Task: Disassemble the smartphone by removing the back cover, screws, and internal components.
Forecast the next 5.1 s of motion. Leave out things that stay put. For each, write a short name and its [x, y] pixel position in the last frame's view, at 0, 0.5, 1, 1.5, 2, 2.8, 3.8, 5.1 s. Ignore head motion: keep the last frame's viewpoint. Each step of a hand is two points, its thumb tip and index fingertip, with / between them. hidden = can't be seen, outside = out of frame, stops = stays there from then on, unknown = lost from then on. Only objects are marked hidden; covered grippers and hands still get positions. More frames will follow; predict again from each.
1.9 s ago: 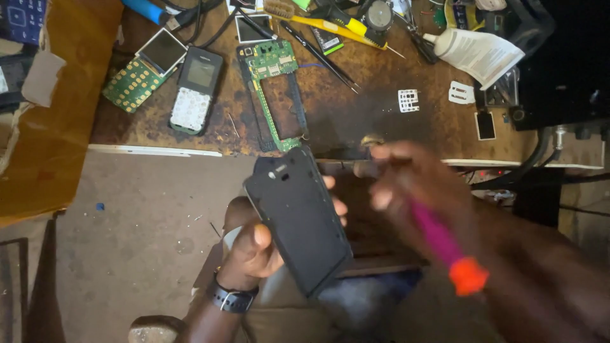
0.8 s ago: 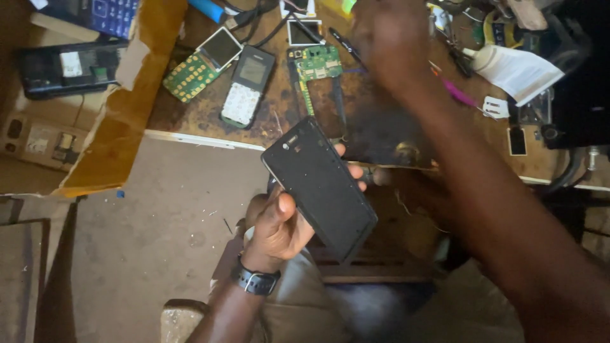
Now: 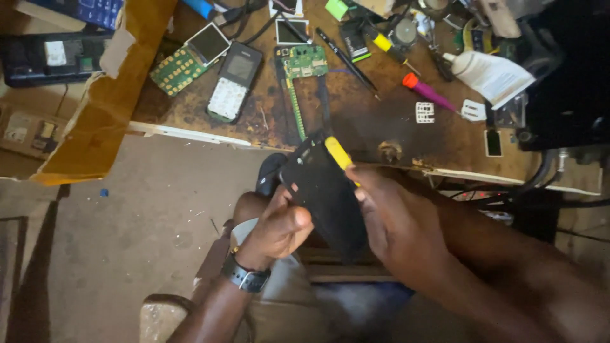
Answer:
black smartphone chassis: [324, 195] [327, 206] [314, 204] [325, 213] [321, 207] [325, 204] [308, 189] [257, 162]
yellow toothbrush: [355, 179] [367, 170] [377, 193] [369, 192] [373, 188] [380, 193] [359, 216] [360, 221]
left hand: [306, 215]/[331, 166] [304, 218]/[348, 176] [279, 216]/[348, 173] [297, 232]/[351, 182] [296, 228]/[351, 179] [299, 222]/[353, 179] [284, 211]/[331, 153] [220, 182]/[280, 121]
right hand: [370, 201]/[352, 174] [377, 190]/[363, 161] [386, 213]/[379, 186] [377, 208]/[364, 186] [386, 209]/[372, 183] [391, 205]/[371, 187] [371, 235]/[356, 205] [368, 234]/[354, 215]

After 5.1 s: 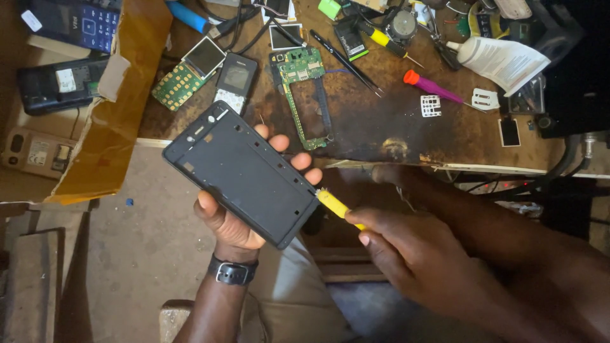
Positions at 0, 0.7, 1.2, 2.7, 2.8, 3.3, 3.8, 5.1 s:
black smartphone chassis: [241, 174] [246, 175] [247, 176] [248, 158] [249, 155] [252, 151] [255, 155] [279, 175]
yellow toothbrush: [359, 225] [382, 214] [348, 226] [363, 60] stops
yellow and black screwdriver: [380, 38] [380, 38] [380, 38] [380, 38] [380, 38] [383, 38] [392, 18] [384, 237]
left hand: [203, 198]/[264, 131] [219, 212]/[274, 133] [223, 216]/[282, 135] [208, 169]/[280, 126] [209, 170]/[283, 127] [209, 167]/[281, 124] [210, 174]/[298, 137] [248, 208]/[308, 153]
right hand: [365, 240]/[350, 220] [391, 228]/[373, 204] [357, 235]/[342, 218] [412, 46]/[412, 60] [410, 61]/[405, 51] [407, 58]/[406, 48] [418, 48]/[415, 52] [356, 228]/[343, 210]

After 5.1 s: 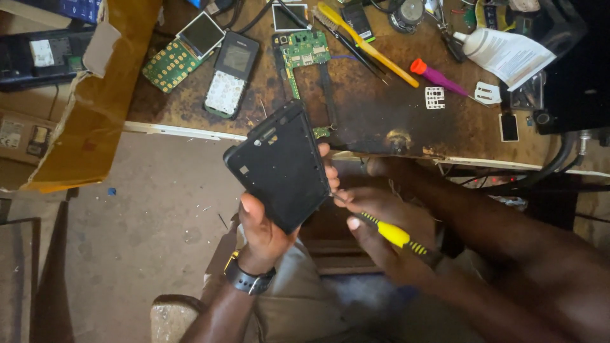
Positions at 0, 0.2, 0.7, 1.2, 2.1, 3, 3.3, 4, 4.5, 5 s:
black smartphone chassis: [278, 167] [279, 168] [267, 165] [264, 161] [258, 156] [265, 157] [265, 157] [274, 158] [291, 166] [308, 171]
yellow and black screwdriver: [393, 234] [397, 233] [396, 235] [411, 227] [361, 264] [393, 248] [378, 249] [422, 241] [398, 236] [341, 266]
left hand: [246, 202]/[308, 144] [248, 205]/[309, 145] [230, 199]/[311, 148] [226, 191]/[304, 142] [219, 174]/[298, 140] [227, 183]/[307, 141] [227, 179]/[304, 140] [221, 168]/[325, 146] [235, 172]/[341, 158] [258, 176]/[347, 163]
right hand: [355, 222]/[342, 204] [356, 221]/[337, 209] [354, 222]/[334, 215] [365, 214]/[362, 201] [336, 225]/[339, 215] [353, 226]/[351, 210] [346, 218]/[342, 209] [377, 228]/[368, 214] [376, 234]/[359, 223] [339, 266]/[336, 248]

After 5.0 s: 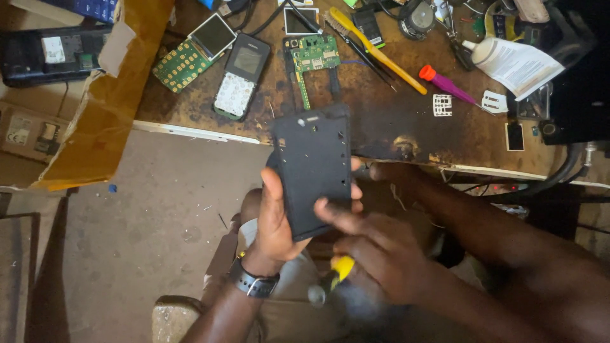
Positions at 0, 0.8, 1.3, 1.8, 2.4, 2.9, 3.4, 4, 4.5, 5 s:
black smartphone chassis: [313, 172] [309, 169] [308, 167] [303, 164] [304, 163] [305, 165] [309, 170] [297, 161] [299, 168] [296, 172]
yellow and black screwdriver: [343, 268] [342, 255] [325, 265] [396, 213] [405, 193] [388, 202] [387, 203] [391, 179] [412, 34] [386, 16]
left hand: [263, 176]/[351, 166] [259, 170]/[348, 162] [258, 166]/[345, 162] [254, 159]/[347, 160] [254, 160]/[349, 158] [255, 161]/[351, 160] [259, 166]/[354, 165] [251, 159]/[337, 149] [251, 162]/[336, 151] [243, 173]/[345, 162]
right hand: [341, 268]/[338, 249] [337, 248]/[340, 237] [322, 260]/[334, 249] [381, 214]/[370, 206] [385, 198]/[383, 193] [371, 208]/[369, 201] [368, 209]/[368, 204] [376, 192]/[371, 175] [417, 56]/[421, 28] [435, 173]/[424, 166]

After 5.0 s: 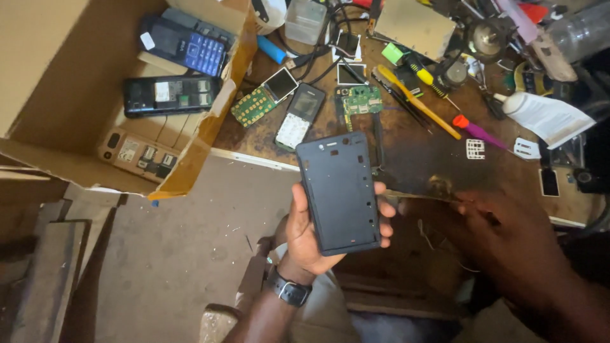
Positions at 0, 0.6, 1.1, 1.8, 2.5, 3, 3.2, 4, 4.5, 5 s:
black smartphone chassis: [339, 192] [334, 213] [335, 219] [333, 211] [334, 207] [354, 190] [359, 193] [397, 186] [393, 182] [394, 182]
left hand: [295, 189]/[382, 187] [287, 195]/[380, 216] [289, 194]/[377, 215] [281, 190]/[374, 210] [282, 191]/[376, 208] [326, 211]/[373, 181] [343, 212]/[378, 186] [379, 212]/[383, 205] [372, 203]/[375, 177] [371, 203]/[375, 177]
right hand: [464, 205]/[453, 198] [421, 231]/[409, 202] [422, 228]/[410, 202] [418, 228]/[410, 204] [415, 226]/[408, 203] [361, 266]/[377, 205] [351, 259]/[377, 201] [459, 215]/[392, 220] [458, 218]/[401, 219] [454, 216]/[404, 211]

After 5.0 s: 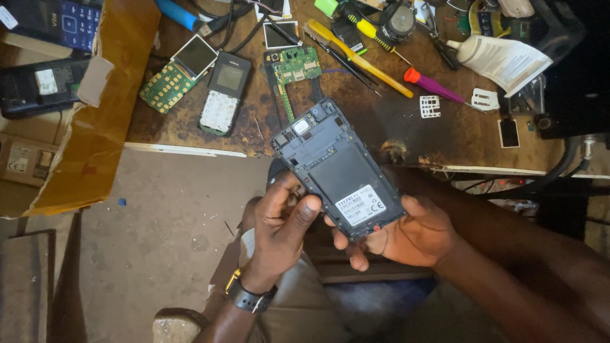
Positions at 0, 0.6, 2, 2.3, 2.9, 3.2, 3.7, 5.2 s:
black smartphone chassis: [338, 168] [334, 166] [331, 163] [330, 162] [328, 185] [331, 187] [332, 167] [338, 177]
left hand: [314, 196]/[319, 164] [312, 201]/[318, 169] [308, 191]/[312, 163] [310, 192]/[311, 162] [320, 213]/[327, 198] [318, 223]/[322, 209] [306, 193]/[309, 199] [306, 197]/[311, 196]
right hand: [407, 198]/[351, 200] [405, 194]/[336, 212] [402, 193]/[346, 204] [403, 194]/[348, 201] [410, 188]/[357, 176] [409, 188]/[349, 178] [403, 203]/[331, 203] [413, 213]/[332, 189]

